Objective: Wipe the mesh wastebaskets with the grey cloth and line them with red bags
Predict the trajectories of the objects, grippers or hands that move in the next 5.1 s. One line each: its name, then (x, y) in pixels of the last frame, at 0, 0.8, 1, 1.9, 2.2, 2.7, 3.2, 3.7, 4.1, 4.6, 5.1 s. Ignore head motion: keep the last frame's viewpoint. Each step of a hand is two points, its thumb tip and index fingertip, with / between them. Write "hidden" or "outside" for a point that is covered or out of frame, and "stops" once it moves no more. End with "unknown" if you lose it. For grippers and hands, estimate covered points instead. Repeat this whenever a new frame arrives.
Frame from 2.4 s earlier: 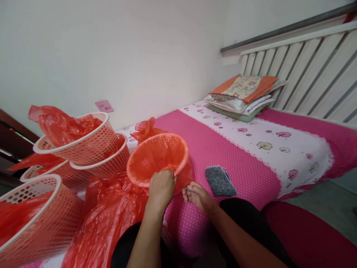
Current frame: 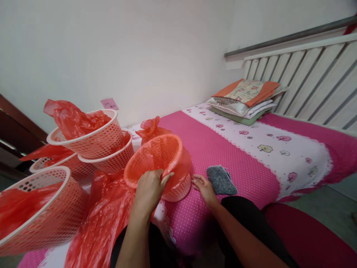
pink mesh wastebasket: (160, 167) (159, 167) (158, 166) (159, 169) (163, 168) (163, 167) (164, 174) (163, 175) (165, 176) (171, 167) (166, 164)
red plastic liner bag: (158, 162) (158, 163) (157, 163) (159, 163) (163, 163) (161, 162) (160, 165) (159, 166) (162, 165) (168, 156) (161, 154)
left hand: (169, 172)/(163, 184) (175, 168)/(169, 177) (173, 167)/(167, 176) (168, 175)/(158, 187) (171, 178)/(162, 189) (170, 175)/(161, 187) (161, 170)/(154, 185) (161, 169)/(156, 183) (166, 169)/(157, 156) (141, 168)/(145, 161) (156, 167)/(155, 169)

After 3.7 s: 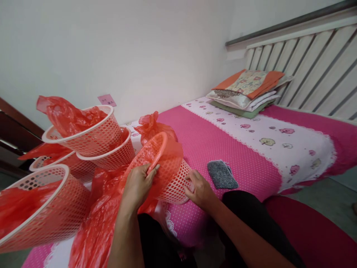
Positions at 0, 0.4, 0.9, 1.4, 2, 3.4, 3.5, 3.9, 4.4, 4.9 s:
pink mesh wastebasket: (162, 171) (165, 172) (171, 162) (164, 159) (168, 160) (169, 160) (169, 160) (168, 160) stops
red plastic liner bag: (157, 162) (160, 160) (167, 152) (159, 150) (166, 152) (168, 152) (169, 152) (167, 153) stops
left hand: (160, 165)/(155, 179) (165, 165)/(155, 152) (139, 164)/(143, 157) (154, 163)/(154, 166) (173, 162)/(170, 165) (175, 162)/(173, 165) (176, 163)/(174, 165) (174, 162)/(173, 164) (169, 165)/(172, 166) (169, 165)/(172, 167)
right hand: (188, 185)/(186, 182) (188, 184)/(188, 181) (193, 174)/(194, 172) (194, 169)/(194, 167) (200, 163)/(192, 169) (198, 167)/(195, 175) (190, 171)/(192, 180) (182, 182)/(186, 185) (180, 186)/(180, 184) (187, 178)/(184, 178)

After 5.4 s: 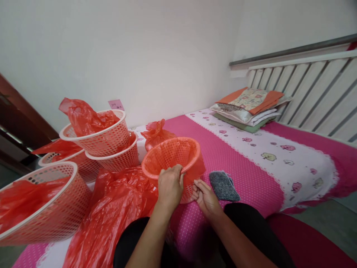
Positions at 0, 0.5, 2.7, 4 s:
pink mesh wastebasket: (175, 166) (180, 167) (184, 167) (182, 171)
red plastic liner bag: (175, 160) (180, 162) (185, 161) (182, 166)
left hand: (181, 173)/(182, 174) (197, 181)/(196, 178) (180, 195)/(179, 197) (142, 170)/(146, 166)
right hand: (194, 181)/(196, 184) (206, 181)/(208, 182) (203, 176)/(196, 166) (201, 184)/(192, 175)

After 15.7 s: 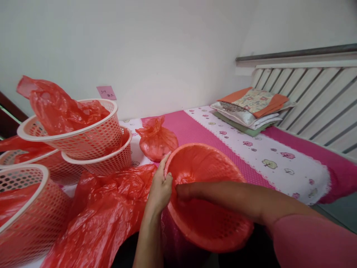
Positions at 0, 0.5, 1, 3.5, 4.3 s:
pink mesh wastebasket: (205, 199) (201, 192) (186, 178) (193, 186) (195, 187)
red plastic liner bag: (200, 198) (196, 190) (186, 176) (190, 182) (192, 182)
left hand: (172, 173)/(171, 154) (167, 167)/(163, 153) (154, 160)/(149, 154) (163, 172)/(158, 158) (164, 171)/(159, 158)

